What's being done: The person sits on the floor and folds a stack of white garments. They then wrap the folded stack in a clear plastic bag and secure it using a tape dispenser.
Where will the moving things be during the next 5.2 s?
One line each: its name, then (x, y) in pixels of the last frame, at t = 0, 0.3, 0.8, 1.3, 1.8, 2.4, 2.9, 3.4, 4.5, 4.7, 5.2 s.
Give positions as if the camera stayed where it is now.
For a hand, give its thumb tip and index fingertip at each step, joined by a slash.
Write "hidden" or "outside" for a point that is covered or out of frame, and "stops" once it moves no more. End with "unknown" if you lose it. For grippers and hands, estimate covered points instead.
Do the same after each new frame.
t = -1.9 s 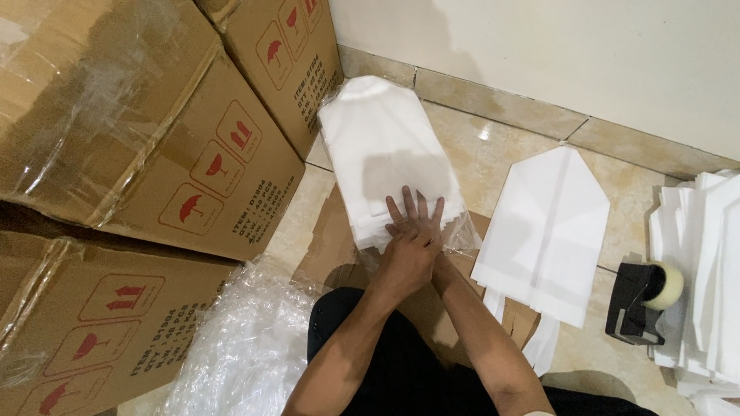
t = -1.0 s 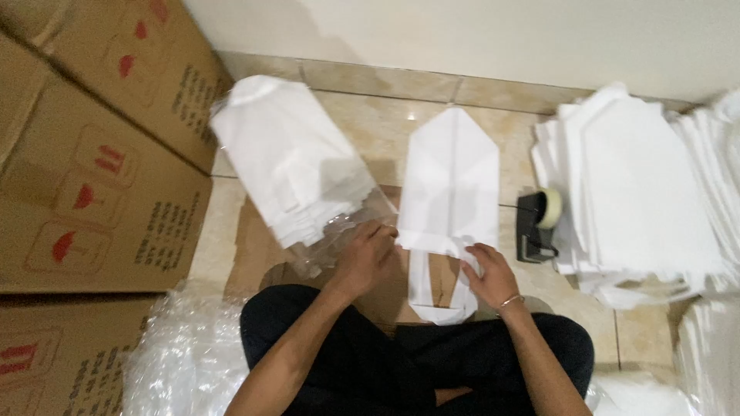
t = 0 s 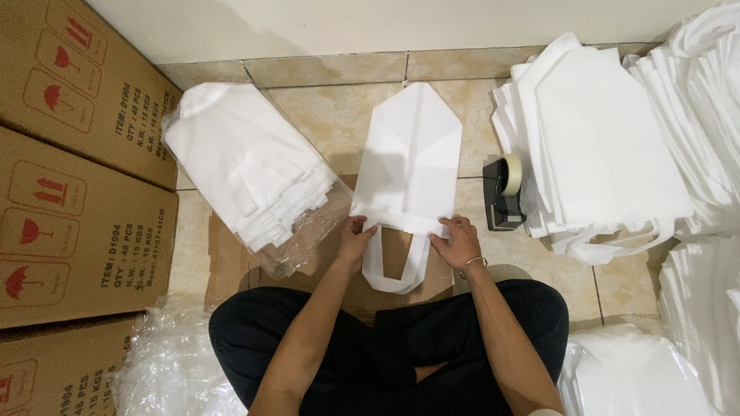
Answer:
white fabric tote bag: (409, 168) (412, 164) (445, 189) (426, 198) (430, 199) (430, 199) (430, 198) (423, 191) stops
left hand: (377, 226)/(367, 219) (385, 226)/(380, 214) (425, 259)/(437, 252) (416, 258)/(400, 236) (412, 252)/(388, 230) (423, 263)/(404, 251) (426, 286)/(409, 263) (404, 251)/(393, 250) (405, 257)/(397, 253) stops
right hand: (431, 235)/(441, 220) (425, 230)/(442, 211) (436, 248)/(439, 230) (420, 248)/(419, 253) (475, 242)/(504, 236) (473, 227)/(472, 238) (479, 219)/(471, 231) (443, 229)/(460, 220) (447, 226)/(459, 232) (444, 241)/(455, 237) (456, 225)/(464, 223)

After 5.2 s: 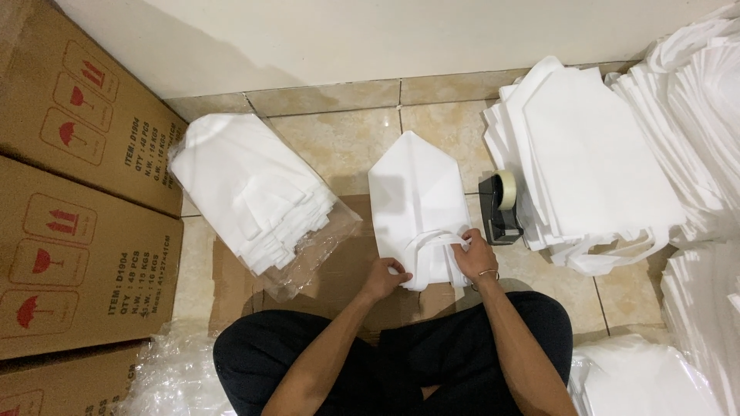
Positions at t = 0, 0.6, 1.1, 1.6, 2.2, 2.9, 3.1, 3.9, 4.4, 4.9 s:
white fabric tote bag: (419, 210) (418, 212) (419, 209) (419, 210) (420, 214) (419, 203) (422, 200) (419, 202) (421, 202) (415, 192)
left hand: (408, 276)/(401, 274) (404, 276)/(397, 274) (418, 280)/(398, 267) (402, 270)/(389, 259) (405, 272)/(389, 263) (410, 275)/(397, 252) (403, 266)/(389, 238) (398, 270)/(375, 247) (392, 267)/(385, 250) (381, 243)/(381, 228)
right hand: (455, 244)/(464, 241) (452, 263)/(455, 253) (452, 246)/(460, 246) (453, 264)/(471, 252) (443, 274)/(456, 271) (454, 248)/(463, 239) (452, 253)/(461, 235) (445, 269)/(460, 247) (450, 274)/(458, 248) (444, 261)/(453, 238)

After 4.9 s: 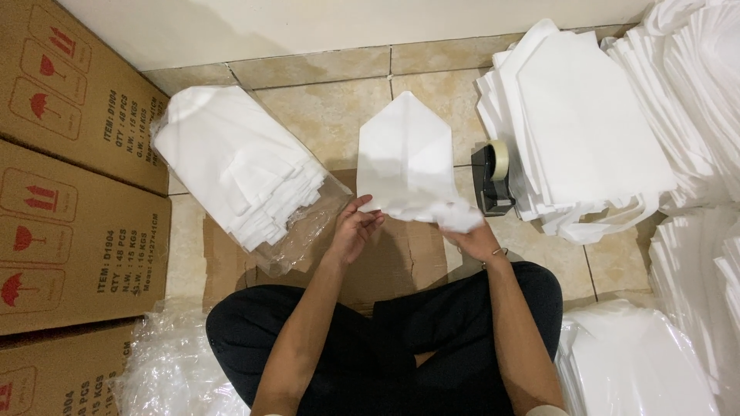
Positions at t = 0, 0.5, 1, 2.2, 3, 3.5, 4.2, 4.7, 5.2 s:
white fabric tote bag: (407, 162) (407, 168) (408, 174) (404, 164) (332, 262) (327, 250) (318, 236) (334, 249) (319, 238)
left hand: (373, 214)/(372, 199) (388, 233)/(374, 225) (389, 239)/(373, 223) (330, 245)/(334, 229) (255, 228)/(268, 196) (261, 234)/(269, 198) (270, 237)/(279, 206) (271, 241)/(283, 213) (282, 234)/(286, 208)
right hand: (436, 230)/(445, 208) (436, 226)/(446, 220) (434, 237)/(447, 213) (442, 234)/(436, 213) (419, 342)/(398, 324) (398, 325)/(381, 310) (374, 297)/(353, 285) (376, 277)/(388, 251) (274, 237)/(265, 225)

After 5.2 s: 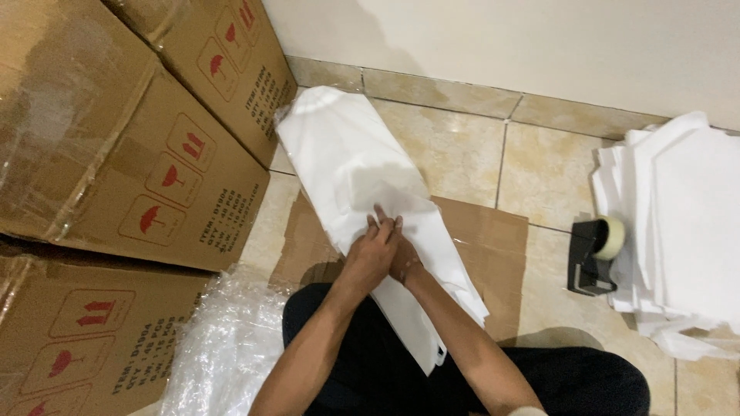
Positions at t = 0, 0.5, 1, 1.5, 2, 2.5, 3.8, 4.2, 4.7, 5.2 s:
white fabric tote bag: (416, 260) (407, 250) (400, 245) (397, 231) (387, 226) (389, 215) (401, 238) (404, 229) (408, 230) (392, 213)
clear plastic bag of folded white totes: (349, 166) (342, 157) (341, 154) (340, 153) (340, 153) (339, 151) (347, 171) (350, 177) stops
left hand: (386, 245)/(399, 223) (386, 247)/(396, 226) (385, 246)/(395, 223) (383, 246)/(395, 223) (385, 245)/(396, 223) (388, 252)/(399, 226) (383, 253)/(404, 229) (379, 269)/(399, 245) stops
right hand: (375, 245)/(368, 230) (366, 196)/(363, 177) (360, 184)/(362, 178) (342, 168)/(337, 154) (341, 210)/(349, 175) (343, 190)/(350, 164) (439, 303)/(441, 296) (427, 302)/(430, 285) (438, 298)/(433, 292) (415, 279)/(412, 269)

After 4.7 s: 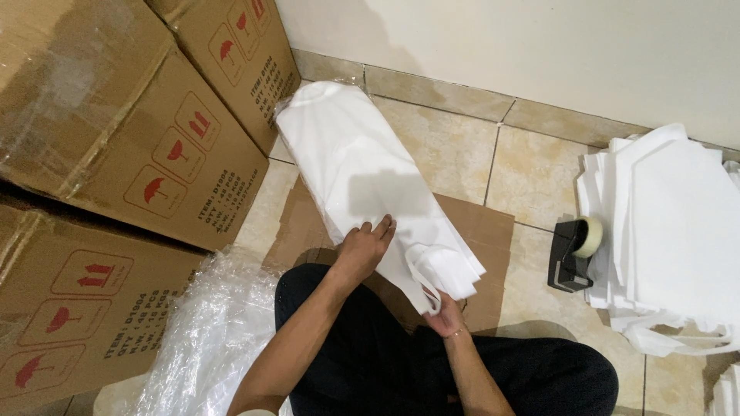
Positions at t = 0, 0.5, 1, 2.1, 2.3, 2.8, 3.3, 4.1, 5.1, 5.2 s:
white fabric tote bag: (402, 222) (387, 204) (395, 216) (389, 217) (387, 209) (380, 208) (382, 206) (376, 200) (379, 213) (381, 213)
clear plastic bag of folded white totes: (350, 162) (351, 162) (350, 160) (348, 153) (345, 148) (343, 141) (344, 141) (340, 140) (346, 169) (347, 166)
left hand: (371, 250)/(390, 229) (376, 249)/(393, 229) (375, 251)/(393, 232) (380, 241)/(395, 222) (380, 238)/(394, 218) (378, 236)/(392, 213) (377, 237)/(392, 214) (379, 236)/(393, 213) (387, 239)/(408, 219) (380, 246)/(408, 221)
right hand: (427, 288)/(423, 283) (406, 268)/(403, 258) (416, 284)/(412, 283) (369, 230)/(369, 208) (346, 184)/(349, 169) (348, 159)/(362, 145) (353, 155)/(361, 146) (337, 161)/(345, 143) (414, 279)/(413, 281) (411, 273)/(413, 272)

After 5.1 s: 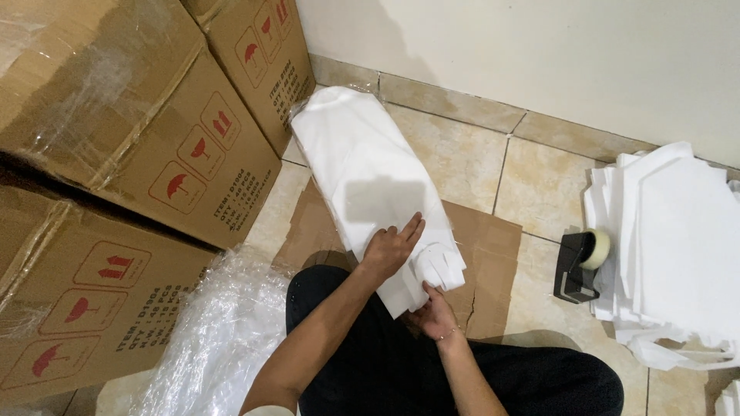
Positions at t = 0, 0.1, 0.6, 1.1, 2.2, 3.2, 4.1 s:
white fabric tote bag: (391, 214) (393, 214) (395, 209) (380, 177) (370, 172) stops
clear plastic bag of folded white totes: (363, 169) (363, 166) (364, 167) (363, 160) (362, 154) (358, 154) (363, 160)
left hand: (401, 240)/(422, 220) (393, 246)/(421, 222) (398, 242)/(421, 224) (400, 242)/(418, 219) (406, 238)/(422, 218) (408, 216)/(396, 206) (410, 244)/(421, 229)
right hand: (424, 280)/(422, 282) (421, 274)/(422, 274) (413, 281)/(420, 262) (400, 233)/(398, 227) (415, 206)/(414, 212) (393, 221)/(398, 229) (376, 208)/(384, 217)

